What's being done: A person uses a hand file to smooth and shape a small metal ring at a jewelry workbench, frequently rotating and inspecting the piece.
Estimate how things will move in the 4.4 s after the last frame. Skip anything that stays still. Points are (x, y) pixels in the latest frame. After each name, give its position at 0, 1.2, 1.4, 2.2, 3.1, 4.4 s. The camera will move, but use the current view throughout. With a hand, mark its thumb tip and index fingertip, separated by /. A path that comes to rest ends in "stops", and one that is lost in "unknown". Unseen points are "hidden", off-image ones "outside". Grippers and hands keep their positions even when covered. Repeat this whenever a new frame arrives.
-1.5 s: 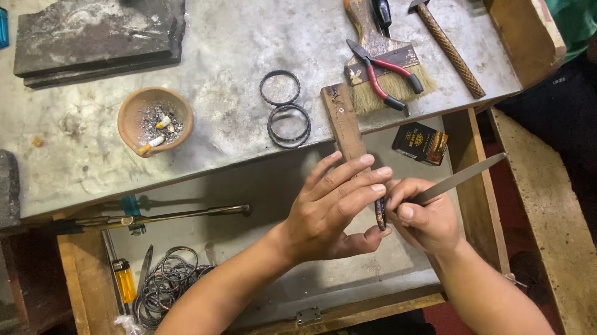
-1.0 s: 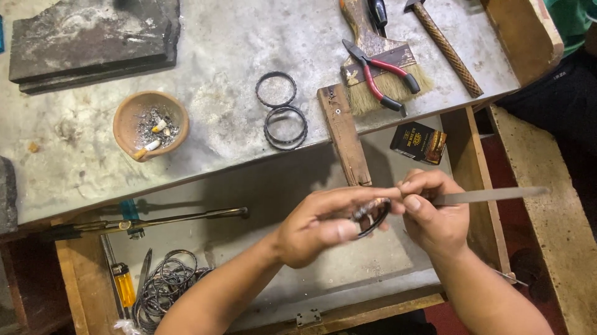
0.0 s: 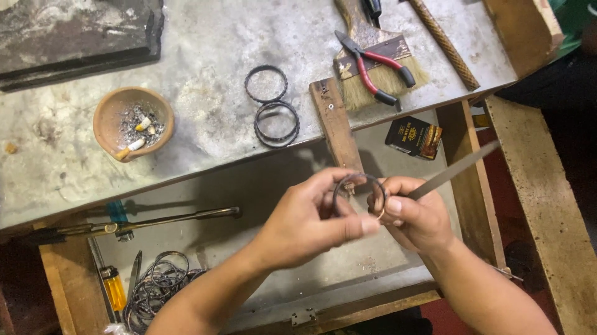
dark metal bangle ring: (359, 198) (343, 191) (343, 188) (335, 181) (351, 172) (356, 172)
steel hand file with red handle: (437, 181) (380, 188) (382, 183) (395, 175) (388, 208) (390, 219)
left hand: (372, 228)/(366, 181) (363, 204)/(349, 165) (364, 199)/(350, 173) (361, 196)/(336, 165) (361, 192)/(354, 143) (361, 189)/(351, 166)
right hand: (387, 205)/(378, 207) (389, 199)/(387, 185) (391, 187)/(391, 178) (409, 175)/(405, 166) (405, 233)/(397, 207) (408, 248)/(401, 224)

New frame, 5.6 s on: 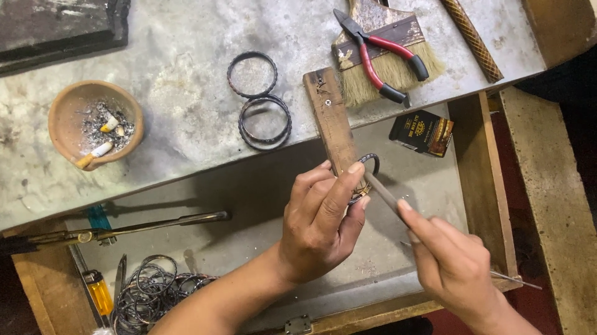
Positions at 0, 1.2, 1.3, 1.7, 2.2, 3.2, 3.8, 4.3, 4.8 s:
steel hand file with red handle: (394, 202) (389, 210) (387, 199) (390, 215) (394, 205) (398, 217) (388, 191) (416, 210) (400, 218)
left hand: (364, 195)/(357, 171) (366, 196)/(356, 170) (366, 194)/(356, 168) (364, 196)/(358, 172) (368, 197)/(348, 162) (367, 195)/(356, 167) (366, 194)/(358, 168) (371, 197)/(347, 159) (357, 197)/(338, 150)
right hand: (415, 230)/(403, 206) (411, 241)/(403, 219) (413, 225)/(399, 206) (412, 244)/(402, 222) (414, 239)/(407, 212) (420, 247)/(410, 223) (415, 218)/(400, 196) (430, 240)/(426, 213) (416, 248)/(409, 222)

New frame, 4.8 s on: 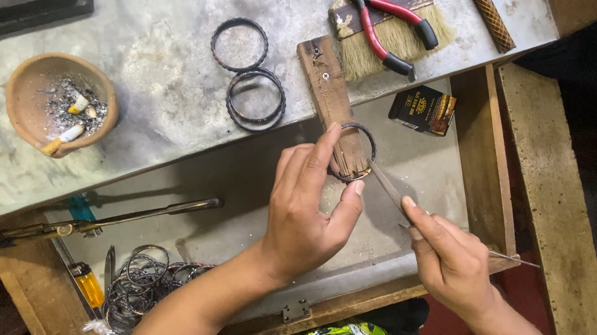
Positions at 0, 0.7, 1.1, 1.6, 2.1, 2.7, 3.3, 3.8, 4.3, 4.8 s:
dark metal bangle ring: (352, 152) (362, 159) (341, 149) (362, 173) (344, 183) (337, 185) (340, 184) (342, 184) (344, 184) (325, 224)
steel hand file with red handle: (398, 200) (406, 193) (409, 205) (403, 190) (382, 189) (376, 183) (372, 184) (385, 175) (426, 154) (391, 181)
left hand: (356, 180)/(335, 129) (355, 180)/(354, 154) (347, 178)/(319, 132) (370, 208)/(374, 187) (371, 209)/(346, 172) (368, 208)/(325, 166) (368, 208)/(326, 171) (370, 206)/(332, 165) (371, 206)/(340, 168) (351, 263)/(314, 208)
right hand: (415, 230)/(408, 204) (417, 225)/(418, 197) (414, 229)/(417, 207) (425, 203)/(418, 193) (398, 193)/(394, 184) (394, 186)/(390, 180) (391, 181)/(385, 176) (401, 174)/(404, 170) (444, 156)/(439, 149) (362, 233)/(342, 233)

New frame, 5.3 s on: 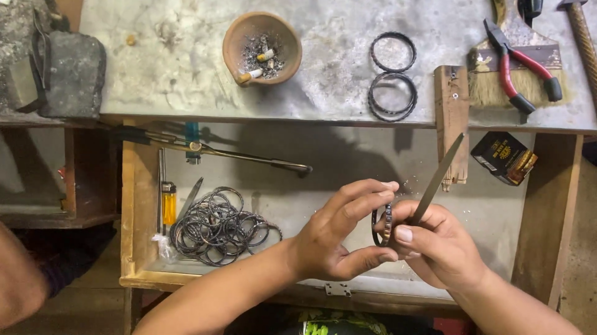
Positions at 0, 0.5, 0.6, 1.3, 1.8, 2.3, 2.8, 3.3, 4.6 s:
dark metal bangle ring: (382, 220) (383, 222) (384, 225) (427, 223) (445, 187) (444, 187) (441, 188) (454, 187) (454, 208)
steel hand file with red handle: (431, 191) (449, 193) (452, 194) (486, 194) (487, 215) (482, 200) (483, 189) (486, 234) (447, 225)
left hand: (392, 258)/(385, 196) (396, 257)/(400, 200) (395, 261)/(399, 202) (452, 262)/(447, 172) (452, 205)/(461, 176) (457, 209)/(456, 168) (455, 210)/(454, 172) (466, 219)/(471, 164) (442, 195)/(443, 182)
right hand: (401, 231)/(385, 225) (410, 229)/(402, 229) (412, 231)/(404, 234) (450, 226)/(429, 233) (502, 227)/(498, 207) (506, 204)/(500, 195) (502, 194)/(499, 185) (499, 258)/(493, 221) (457, 253)/(460, 225)

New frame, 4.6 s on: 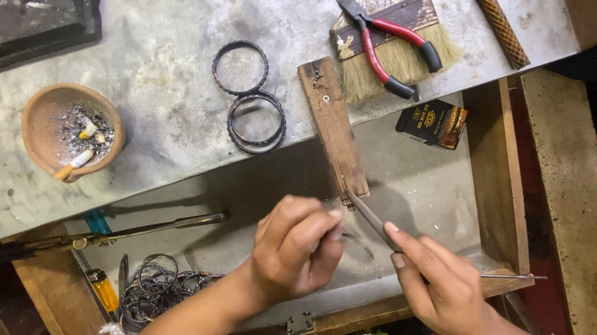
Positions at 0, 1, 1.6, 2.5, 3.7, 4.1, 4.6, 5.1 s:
dark metal bangle ring: (351, 244) (345, 268) (363, 258) (385, 236) (353, 191) stops
steel hand file with red handle: (381, 230) (409, 226) (410, 229) (403, 177) (398, 220) (393, 204) (396, 213) (402, 198)
left hand: (337, 230)/(333, 215) (339, 249)/(340, 251) (347, 241)/(339, 243) (377, 251)/(403, 223) (369, 220)/(365, 154) (368, 215)/(368, 152) stops
right hand: (399, 257)/(392, 228) (397, 239)/(391, 228) (401, 252)/(386, 246) (390, 209)/(377, 210) (415, 251)/(408, 221) (418, 231)/(404, 211) (426, 238)/(411, 218) (434, 227)/(418, 204)

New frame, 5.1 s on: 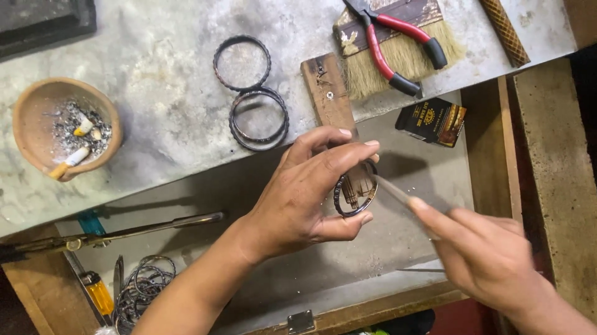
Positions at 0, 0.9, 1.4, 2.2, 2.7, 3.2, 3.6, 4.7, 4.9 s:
dark metal bangle ring: (356, 187) (357, 188) (356, 188) (357, 188) (358, 188) (353, 198) (364, 258) (398, 283) (399, 273)
steel hand file with red handle: (402, 196) (386, 196) (394, 192) (394, 192) (396, 202) (464, 238) (432, 241) (418, 210) (422, 229)
left hand: (370, 215)/(372, 148) (373, 215)/(373, 148) (371, 215)/(371, 147) (371, 216)/(371, 146) (373, 216)/(371, 147) (371, 244)/(366, 157) (385, 321)/(380, 220) (402, 321)/(411, 246) (421, 311)/(404, 233)
right hand: (433, 225)/(419, 202) (424, 219)/(400, 198) (434, 217)/(410, 195) (435, 219)/(412, 195) (435, 225)/(412, 206) (456, 266)/(469, 215) (407, 271)/(390, 264) (403, 237)/(381, 243) (397, 261)/(384, 265)

